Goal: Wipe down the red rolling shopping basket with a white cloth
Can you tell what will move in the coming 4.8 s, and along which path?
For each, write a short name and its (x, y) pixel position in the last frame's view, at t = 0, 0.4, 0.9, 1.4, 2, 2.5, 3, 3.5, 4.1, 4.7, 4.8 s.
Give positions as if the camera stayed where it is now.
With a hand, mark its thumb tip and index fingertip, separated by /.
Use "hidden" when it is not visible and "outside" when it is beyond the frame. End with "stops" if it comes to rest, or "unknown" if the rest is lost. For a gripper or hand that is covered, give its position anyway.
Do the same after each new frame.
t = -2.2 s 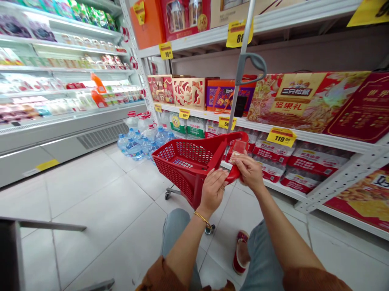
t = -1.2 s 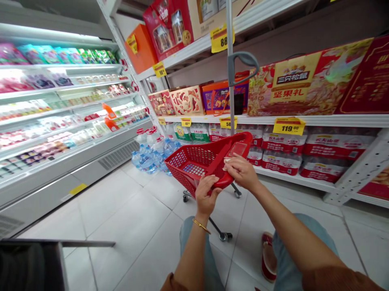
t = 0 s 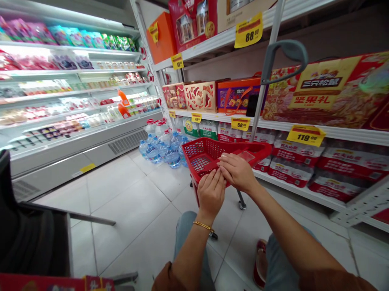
white cloth: (221, 159) (226, 160) (238, 156) (217, 163) (220, 164) (233, 160) (217, 164) (217, 165) (228, 159) (221, 164) (222, 164)
left hand: (224, 182)/(226, 172) (223, 182)/(226, 173) (223, 181)/(226, 173) (217, 182)/(222, 175) (219, 183)/(222, 177) (219, 182)/(223, 176) (216, 182)/(220, 177) (213, 183)/(216, 178) (208, 181)/(212, 178) (203, 176)/(207, 171) (209, 176)/(213, 167)
right hand: (221, 168)/(216, 165) (227, 170)/(221, 166) (239, 161)/(234, 160) (217, 169)/(213, 168) (220, 170)/(217, 169) (233, 163)/(229, 162) (217, 167)/(213, 163) (216, 169)/(214, 169) (227, 163)/(224, 161) (223, 178)/(215, 165) (227, 177)/(215, 164)

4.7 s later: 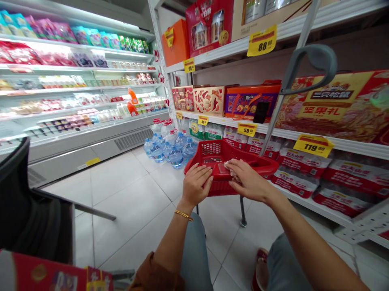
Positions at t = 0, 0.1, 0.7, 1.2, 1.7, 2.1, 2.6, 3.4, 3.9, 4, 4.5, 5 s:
white cloth: (229, 167) (230, 167) (224, 169) (224, 170) (240, 169) (243, 167) (229, 168) (249, 165) (224, 169) (224, 169) (236, 170) (247, 167)
left hand: (212, 177)/(216, 172) (218, 177)/(222, 168) (221, 178)/(225, 170) (221, 180)/(225, 172) (224, 181)/(227, 171) (225, 181)/(227, 172) (225, 182)/(227, 173) (226, 180)/(227, 172) (219, 180)/(225, 171) (217, 179)/(224, 171) stops
right hand: (230, 180)/(223, 167) (235, 180)/(223, 166) (223, 171)/(218, 163) (225, 180)/(219, 168) (239, 174)/(234, 170) (241, 169)/(238, 166) (227, 170)/(223, 169) (246, 167)/(242, 165) (224, 176)/(220, 170) (220, 178)/(216, 170) (232, 175)/(231, 170) (243, 170)/(241, 164)

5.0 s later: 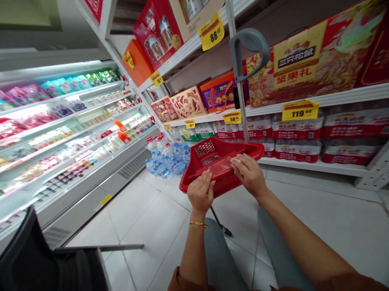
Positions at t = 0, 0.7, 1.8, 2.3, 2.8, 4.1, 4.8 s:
white cloth: (235, 162) (211, 167) (229, 163) (221, 165) (235, 162) (234, 165) (244, 157)
left hand: (212, 181)/(213, 173) (208, 183)/(209, 174) (220, 177)/(222, 166) (219, 179)/(221, 169) (220, 179)/(222, 169) (218, 180)/(220, 171) (211, 178)/(213, 170)
right hand: (233, 166)/(229, 161) (208, 172)/(207, 170) (226, 165)/(224, 162) (219, 170)/(216, 169) (234, 165)/(230, 163) (232, 168)/(229, 165) (242, 160)/(238, 159)

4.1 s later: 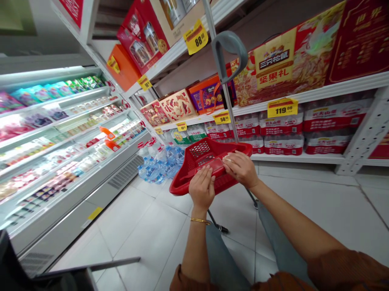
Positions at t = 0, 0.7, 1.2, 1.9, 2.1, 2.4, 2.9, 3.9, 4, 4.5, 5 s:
red rolling shopping basket: (210, 163) (206, 165) (203, 167) (205, 165) (204, 164) (204, 165) (203, 166) (204, 163) stops
white cloth: (227, 162) (236, 153) (228, 159) (216, 167) (223, 164) (229, 161) (229, 162) (204, 174) (204, 174) (218, 173) (222, 172)
left hand: (212, 177)/(214, 168) (205, 176)/(207, 169) (203, 175)/(203, 168) (214, 175)/(216, 165) (216, 175)/(217, 166) (216, 174)/(217, 166) (210, 178)/(212, 170) (202, 180)/(205, 173) (202, 180)/(206, 174) (204, 178)/(207, 173) (210, 178)/(212, 169)
right hand: (225, 165)/(222, 162) (234, 157)/(230, 155) (227, 162)/(223, 161) (215, 171)/(211, 168) (221, 167)/(218, 166) (227, 164)/(223, 163) (227, 166)/(223, 166) (205, 181)/(201, 175) (205, 182)/(200, 177) (218, 181)/(212, 178) (222, 177)/(216, 174)

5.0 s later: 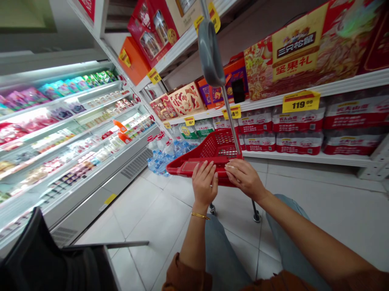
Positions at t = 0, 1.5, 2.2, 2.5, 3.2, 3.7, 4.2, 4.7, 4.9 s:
red rolling shopping basket: (212, 158) (216, 160) (221, 157) (223, 155) (225, 155) (224, 156) (220, 155) (217, 158) (216, 157)
white cloth: (229, 168) (227, 163) (221, 170) (221, 170) (231, 162) (227, 163) (222, 165) (228, 162) (223, 164)
left hand: (216, 174)/(218, 165) (211, 178)/(215, 173) (219, 180)/(222, 168) (219, 179)/(223, 170) (220, 177)/(224, 170) (218, 178)/(223, 172) (221, 178)/(225, 170) stops
right hand: (228, 173)/(223, 170) (230, 170)/(223, 167) (222, 182)/(217, 169) (223, 182)/(219, 172) (233, 171)/(231, 163) (221, 177)/(215, 170) (226, 174)/(220, 167) (231, 169)/(226, 163) (227, 171)/(221, 165)

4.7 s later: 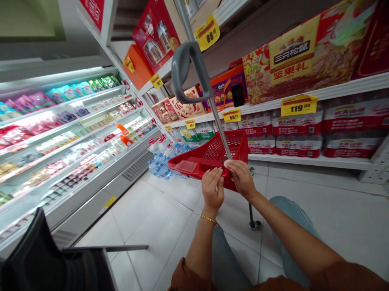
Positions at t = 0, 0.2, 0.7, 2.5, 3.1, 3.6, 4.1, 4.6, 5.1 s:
red rolling shopping basket: (216, 159) (216, 158) (213, 159) (207, 165) (209, 162) (214, 163) (213, 166) (214, 166) (217, 164)
white cloth: (227, 163) (222, 166) (226, 164) (220, 169) (221, 168) (223, 174) (212, 143) (193, 131) (202, 148)
left hand: (221, 178)/(224, 170) (220, 179)/(223, 170) (221, 180)/(224, 170) (225, 179)/(225, 175) (221, 183)/(221, 173) (210, 183)/(212, 182) (205, 186)/(208, 185) stops
right hand: (230, 170)/(225, 164) (226, 172)/(220, 167) (230, 171)/(224, 166) (220, 171)/(216, 172) (228, 184)/(221, 173) (229, 184)/(222, 177) (209, 153)/(212, 136) (194, 138)/(188, 121) (204, 157)/(200, 142)

